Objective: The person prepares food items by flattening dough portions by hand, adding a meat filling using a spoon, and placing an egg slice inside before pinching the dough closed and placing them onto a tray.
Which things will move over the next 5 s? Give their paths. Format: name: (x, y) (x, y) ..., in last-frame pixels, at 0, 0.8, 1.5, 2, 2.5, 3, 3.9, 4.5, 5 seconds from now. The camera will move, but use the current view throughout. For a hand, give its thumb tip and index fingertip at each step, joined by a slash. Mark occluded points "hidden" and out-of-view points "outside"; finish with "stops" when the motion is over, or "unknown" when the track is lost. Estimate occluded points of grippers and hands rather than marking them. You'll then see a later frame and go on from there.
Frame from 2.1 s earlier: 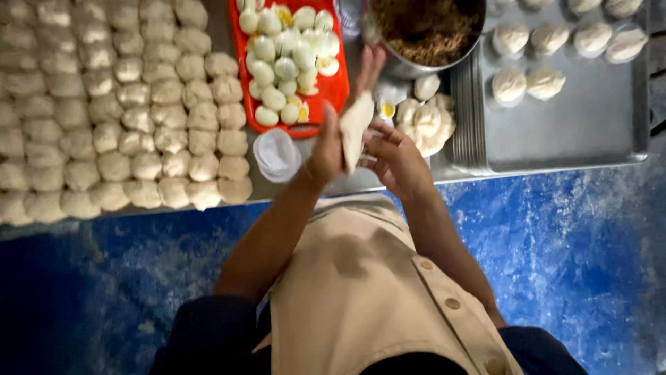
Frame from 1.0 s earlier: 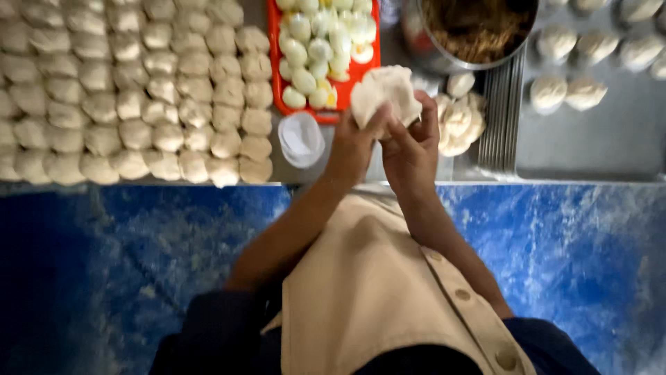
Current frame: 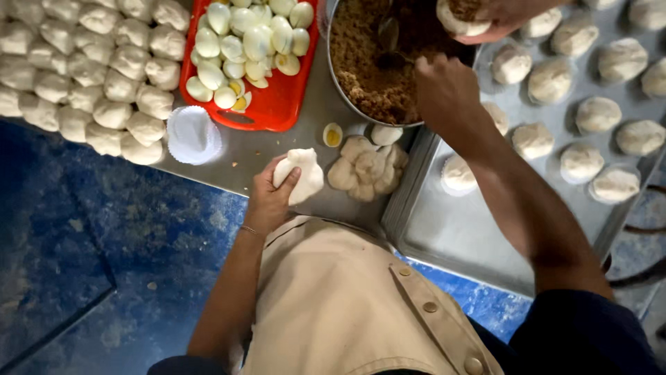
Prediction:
white dough wrapper / bun: (300, 174) (333, 81) (328, 66) (335, 55) (339, 57) (347, 57) (372, 54) (367, 44) (362, 45)
metal spoon: hidden (401, 64) (423, 67) (424, 80) (426, 77) (431, 80) (390, 65) (388, 51) (402, 60)
left hand: (299, 170)/(301, 157) (330, 80)/(334, 65) (314, 53)/(328, 49) (319, 38)/(334, 37) (324, 49)/(338, 45) (331, 50)/(348, 46) (346, 33)/(370, 31) (341, 28)/(364, 22) (362, 39)/(367, 27)
right hand: (423, 83)/(426, 77) (410, 79)/(409, 77) (433, 80)/(439, 78) (437, 97)/(438, 98) (435, 97)/(437, 98) (442, 98)/(445, 98) (403, 122)/(401, 94) (414, 111)/(409, 81) (421, 101)/(416, 78)

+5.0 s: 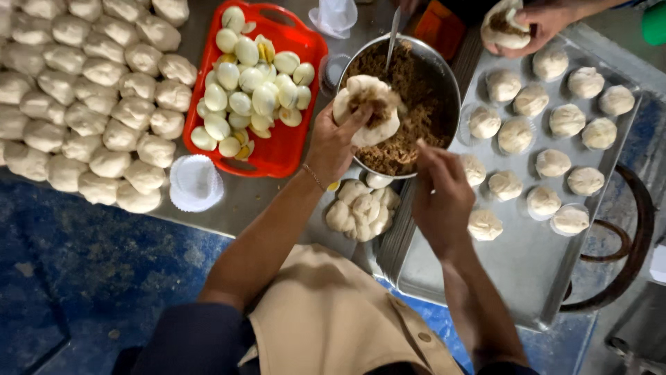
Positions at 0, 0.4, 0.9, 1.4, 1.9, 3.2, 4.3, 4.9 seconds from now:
white dough wrapper / bun: (367, 109) (368, 111) (334, 125) (323, 135) (353, 132) (221, 170) (182, 178) (189, 177)
metal spoon: (412, 138) (406, 125) (420, 129) (408, 134) (435, 135) (384, 116) (319, 127) (319, 127)
left hand: (368, 106)/(371, 94) (358, 110)/(366, 99) (311, 115)/(327, 106) (299, 125)/(314, 115) (329, 116)/(350, 113) (201, 165)/(212, 152) (158, 168)/(178, 158) (165, 168)/(190, 159)
right hand: (421, 162)/(417, 144) (428, 163)/(426, 148) (432, 145)/(432, 141) (413, 140)/(414, 138) (450, 153)/(455, 146) (416, 109)/(416, 102) (310, 180)/(317, 168) (308, 171)/(315, 159)

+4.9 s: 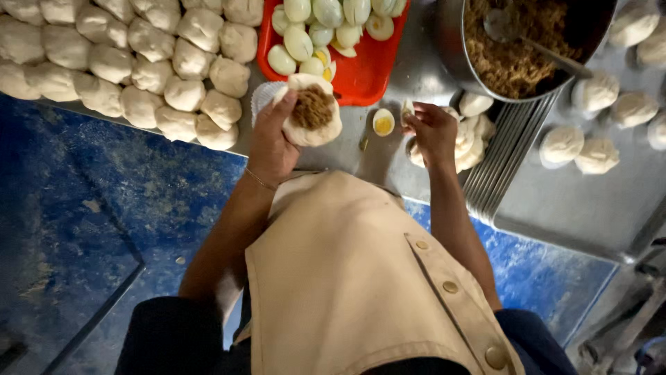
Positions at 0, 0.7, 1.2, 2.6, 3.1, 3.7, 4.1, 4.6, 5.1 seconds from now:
white dough wrapper / bun: (309, 109) (338, 116) (288, 107) (345, 120) (352, 123) (375, 129) (382, 129) (413, 137) (459, 133)
boiled egg slice: (408, 110) (342, 109) (292, 100) (351, 121) (354, 125) (381, 128) (391, 130) (421, 137) (466, 132)
left hand: (289, 96)/(310, 88) (335, 105)/(347, 94) (278, 97)/(286, 81) (350, 120)/(351, 99) (350, 120)/(358, 101) (374, 124)/(382, 99) (379, 129)/(392, 103) (423, 137)/(432, 125) (470, 133)/(481, 106)
right hand: (407, 116)/(413, 103) (367, 128)/(363, 116) (382, 133)/(385, 121) (373, 134)/(380, 118) (364, 131)/(372, 116) (396, 178)/(408, 103) (403, 158)/(416, 124) (442, 156)/(454, 134) (485, 151)/(496, 131)

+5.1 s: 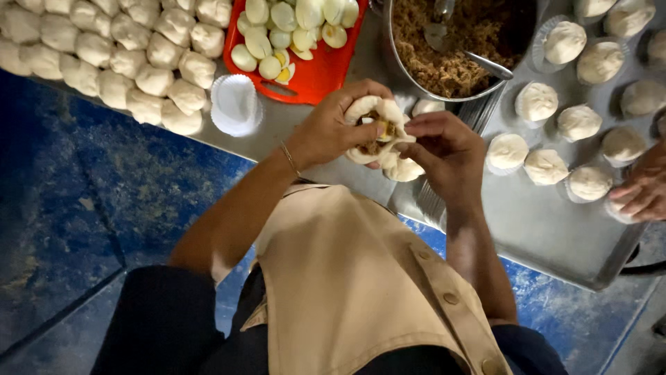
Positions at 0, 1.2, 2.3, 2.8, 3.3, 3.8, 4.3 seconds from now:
white dough wrapper / bun: (375, 129) (399, 126) (383, 107) (372, 94) (338, 111) (284, 151) (233, 234)
boiled egg slice: (381, 129) (401, 125) hidden hidden hidden hidden hidden
left hand: (385, 130)/(392, 103) (395, 142)/(410, 101) (386, 107)/(396, 70) (354, 89)/(368, 61) (302, 94)/(331, 74) (256, 137)/(274, 120) (205, 241)/(197, 221)
right hand: (401, 148)/(408, 128) (413, 144)/(418, 122) (403, 123)/(406, 108) (390, 103)/(396, 85) (355, 118)/(360, 103) (305, 168)/(290, 133) (247, 236)/(239, 231)

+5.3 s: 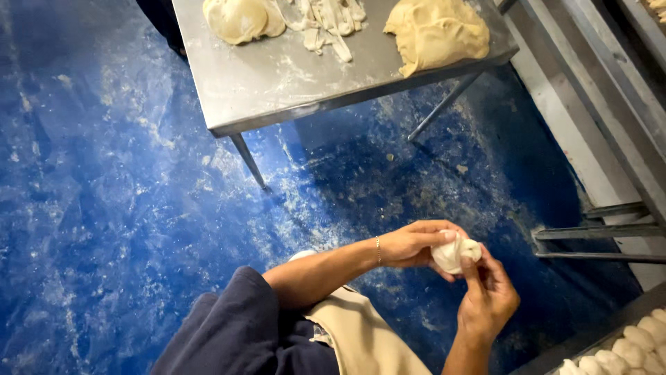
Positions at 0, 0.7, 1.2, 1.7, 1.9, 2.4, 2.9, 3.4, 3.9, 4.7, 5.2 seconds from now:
white dough wrapper / bun: (455, 253) (412, 225) (412, 229) (410, 229) (413, 226) (403, 260) (414, 280) (439, 293) (446, 295) (441, 298) (439, 311)
left hand: (451, 230)/(467, 241) (407, 192)/(429, 212) (418, 201)/(423, 227) (416, 198)/(423, 215) (407, 182)/(427, 218) (397, 239)/(416, 249) (420, 252)/(425, 279) (444, 263)/(457, 292) (456, 269)/(458, 295) (450, 270)/(456, 300) (448, 287)/(453, 318)
right hand: (465, 258)/(479, 247) (418, 237)/(430, 230) (420, 245)/(446, 217) (417, 243)/(429, 223) (420, 242)/(431, 232) (407, 278)/(419, 265) (415, 289)/(427, 278) (447, 301)/(456, 295) (455, 297)/(466, 290) (447, 301)/(458, 295) (445, 315)/(456, 310)

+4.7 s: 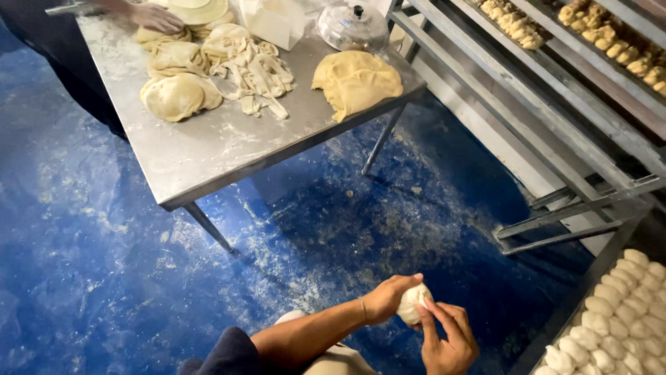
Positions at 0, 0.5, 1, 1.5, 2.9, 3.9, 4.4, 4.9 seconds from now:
white dough wrapper / bun: (414, 304) (415, 317) (379, 319) (401, 291) (412, 204) hidden hidden (498, 371)
left hand: (419, 274)/(429, 302) (421, 290)/(430, 320) (388, 293)/(394, 316) (405, 262)/(421, 283) (422, 174)/(412, 155) (499, 153)/(497, 160) (515, 231)/(517, 246) (535, 344)/outside
right hand: (419, 306)/(428, 299) (421, 320)/(430, 313) (387, 319)/(394, 309) (383, 325)/(421, 299) (476, 370)/(482, 371) outside outside outside

